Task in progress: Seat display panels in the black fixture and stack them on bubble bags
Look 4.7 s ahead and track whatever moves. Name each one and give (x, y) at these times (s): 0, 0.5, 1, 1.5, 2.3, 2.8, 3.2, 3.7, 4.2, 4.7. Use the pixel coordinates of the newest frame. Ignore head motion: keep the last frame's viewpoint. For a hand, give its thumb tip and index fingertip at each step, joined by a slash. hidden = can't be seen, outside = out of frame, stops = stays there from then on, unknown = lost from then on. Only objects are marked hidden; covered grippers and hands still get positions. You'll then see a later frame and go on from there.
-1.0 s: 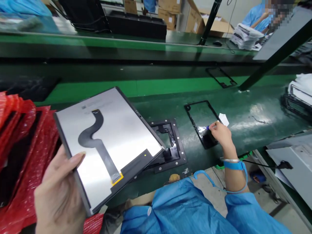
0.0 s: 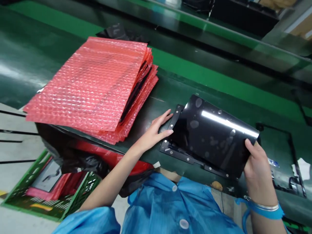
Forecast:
display panel with flex cable: (214, 136) (204, 142) (203, 141) (203, 139) (205, 139) (206, 136) (209, 139) (219, 138) (207, 118) (202, 75)
left hand: (173, 130)/(170, 108) (180, 143)/(178, 114) (178, 143)/(182, 123) (178, 143)/(183, 130) (184, 137)/(190, 129) (225, 175)/(227, 163) (218, 131)/(222, 119) (201, 107)/(202, 101) (181, 90)/(172, 96) (163, 80)/(172, 88)
right hand: (245, 138)/(243, 135) (235, 140)/(238, 137) (233, 138)/(236, 135) (232, 139)/(236, 136) (234, 132)/(243, 145) (227, 129)/(240, 130) (245, 126)/(242, 134) (260, 127)/(246, 138) (249, 136)/(234, 134) (237, 77)/(231, 88)

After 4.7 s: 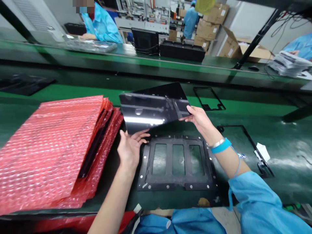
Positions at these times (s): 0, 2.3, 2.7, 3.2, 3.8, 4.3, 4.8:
display panel with flex cable: (155, 112) (134, 101) stops
display panel with flex cable: hidden (46, 147) (74, 151) (107, 156) (146, 161) (170, 158) (153, 145)
thin black plastic frame: (210, 99) (177, 168) (177, 168) (179, 167) (202, 163) stops
clear peel strip with blue tab: hidden hidden hidden hidden (183, 149) (200, 152) hidden
right hand: (183, 104)/(184, 111) (202, 179)/(197, 175) (201, 182)/(196, 178) (196, 176)/(190, 175) (194, 160)/(190, 158) (201, 155)/(199, 156) unknown

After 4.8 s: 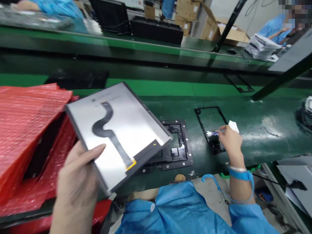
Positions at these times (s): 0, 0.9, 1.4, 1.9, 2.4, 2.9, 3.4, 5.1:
display panel with flex cable: (118, 133) (170, 147) (169, 145) (168, 145) (165, 146) (157, 145) (155, 145) (143, 85)
left hand: (114, 147)/(105, 133) (127, 157)/(123, 137) (132, 158)/(126, 138) (132, 158)/(134, 144) (129, 154)/(134, 144) (179, 169)/(182, 153) (174, 145)/(175, 134) unknown

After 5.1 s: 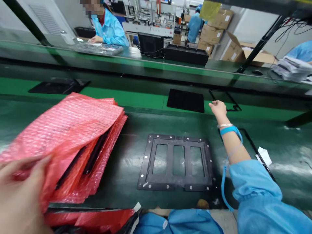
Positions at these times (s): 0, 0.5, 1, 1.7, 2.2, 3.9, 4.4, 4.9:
display panel with flex cable: hidden (64, 143) (64, 143) (76, 138) hidden hidden (188, 165) (186, 163)
thin black plastic frame: (251, 151) (245, 153) (208, 148) (181, 164) (178, 166) (178, 166) hidden hidden
right hand: (210, 105)/(210, 104) (241, 173)/(244, 165) (223, 179)/(220, 170) (204, 182)/(195, 176) (193, 174)/(187, 171) unknown

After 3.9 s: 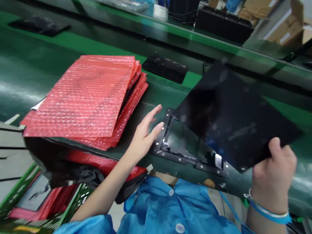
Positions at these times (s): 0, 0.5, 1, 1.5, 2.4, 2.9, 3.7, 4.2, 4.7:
display panel with flex cable: hidden (196, 143) (193, 140) (190, 139) (195, 135) (201, 140) (204, 120) (224, 72) (201, 72)
thin black plastic frame: (259, 86) (259, 86) (259, 86) (259, 86) (259, 86) (259, 86) (259, 86) (259, 86) (171, 59)
left hand: (166, 126)/(164, 107) (169, 140)/(167, 120) (168, 141)/(172, 129) (168, 141)/(173, 131) (217, 174)/(219, 162) (211, 128)/(208, 122) (165, 90)/(167, 102) (181, 73)/(177, 67) (181, 71)/(176, 61)

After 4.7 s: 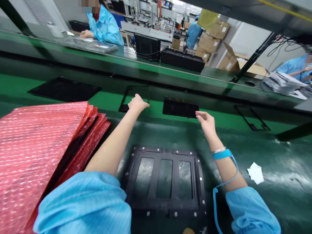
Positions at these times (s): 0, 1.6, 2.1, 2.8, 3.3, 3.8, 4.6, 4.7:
display panel with flex cable: hidden (19, 156) (66, 171) (128, 190) (155, 179) (131, 159) (208, 142) (202, 156)
thin black plastic frame: (135, 99) (176, 169) (178, 163) stops
clear peel strip with blue tab: hidden hidden hidden (170, 183) (188, 173) (234, 177) hidden hidden
left hand: (149, 106)/(143, 99) outside unknown
right hand: (196, 116)/(194, 113) (188, 172)/(206, 188) (209, 227)/outside (176, 195)/(169, 184) (191, 177)/(189, 174) (234, 172)/(233, 176) (219, 177)/(218, 165) (216, 170)/(219, 164)

